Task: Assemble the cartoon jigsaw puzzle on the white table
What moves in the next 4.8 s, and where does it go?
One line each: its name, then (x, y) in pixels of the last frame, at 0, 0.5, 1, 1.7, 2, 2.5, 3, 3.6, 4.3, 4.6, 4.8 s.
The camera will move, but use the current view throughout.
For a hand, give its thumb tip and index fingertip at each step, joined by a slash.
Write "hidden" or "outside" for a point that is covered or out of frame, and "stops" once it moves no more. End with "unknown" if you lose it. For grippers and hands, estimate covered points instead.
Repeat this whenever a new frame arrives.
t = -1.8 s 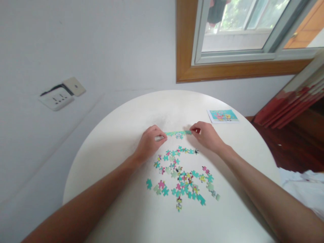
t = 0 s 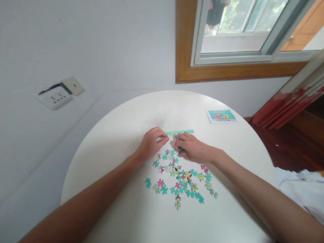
assembled teal puzzle strip: (179, 133) (179, 133) (179, 133) (179, 133) (178, 133) (176, 137) stops
teal puzzle piece: (177, 149) (179, 141) (175, 138) (173, 138) (171, 137) (171, 139) (171, 140) (171, 140) (171, 141) (175, 136) (175, 136)
left hand: (167, 138)/(168, 139) (170, 139)/(170, 140) (172, 142)/(173, 138) (171, 141)/(171, 139) (169, 141)/(169, 139) (169, 141)/(169, 139) (169, 143)/(168, 141) (169, 142)/(171, 140) (160, 140)/(172, 141) (161, 137)/(165, 132) (158, 137)/(159, 133)
right hand: (181, 154)/(178, 152) (180, 140)/(179, 141) (175, 142)/(176, 139) (179, 138)/(179, 136) (185, 135)/(183, 129) (182, 141)/(177, 136) (181, 142)/(176, 137) (181, 142)/(176, 137) (184, 138)/(176, 137) (182, 140)/(174, 141) (180, 142)/(172, 143)

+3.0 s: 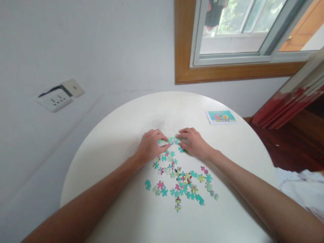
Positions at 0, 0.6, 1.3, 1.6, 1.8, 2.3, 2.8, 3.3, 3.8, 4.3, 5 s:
left hand: (169, 145)/(168, 142) (169, 143)/(171, 141) (160, 141)/(172, 143) (160, 138)/(165, 134) (158, 138)/(159, 134) (160, 138)/(162, 137) (161, 172)/(161, 164) (161, 170)/(161, 169) (156, 172)/(159, 172) (159, 174)/(162, 173) (161, 172)/(164, 170)
right hand: (181, 143)/(176, 138) (181, 143)/(176, 138) (184, 139)/(176, 139) (182, 141)/(174, 142) (180, 144)/(172, 144) (171, 158)/(169, 144) (179, 144)/(176, 136) (188, 136)/(181, 138) (181, 157)/(169, 162) (180, 160)/(169, 165) (181, 151)/(173, 155)

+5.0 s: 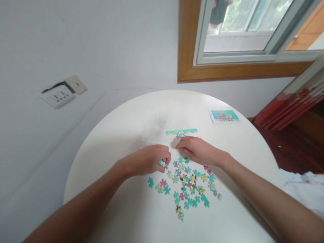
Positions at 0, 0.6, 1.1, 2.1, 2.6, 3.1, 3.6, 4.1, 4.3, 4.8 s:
pink and teal puzzle piece: hidden (166, 162) (165, 159) (173, 143) (176, 136) (177, 137) stops
left hand: (163, 170)/(166, 168) (164, 166)/(170, 165) (167, 164)/(169, 164) (173, 144)/(171, 145) (167, 137)/(173, 138) (166, 137)/(173, 139) (168, 140)/(176, 138) (168, 142)/(178, 138) (167, 140)/(176, 135) (167, 142)/(177, 138)
right hand: (184, 149)/(175, 153) (182, 150)/(177, 154) (182, 149)/(177, 154) (177, 148)/(175, 151) (184, 133)/(183, 134) (180, 139)/(178, 142) (185, 136)/(179, 138) (189, 137)/(178, 139) (189, 136)/(178, 138) (188, 138)/(177, 141)

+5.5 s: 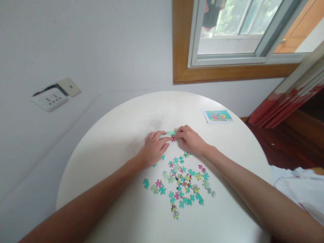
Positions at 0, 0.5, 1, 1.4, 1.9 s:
left hand: (167, 144)/(172, 139) (165, 137)/(171, 134) (164, 137)/(170, 136) (166, 139)/(169, 138) (169, 143)/(170, 145)
right hand: (183, 139)/(173, 141) (183, 135)/(175, 136) (188, 140)/(185, 143) stops

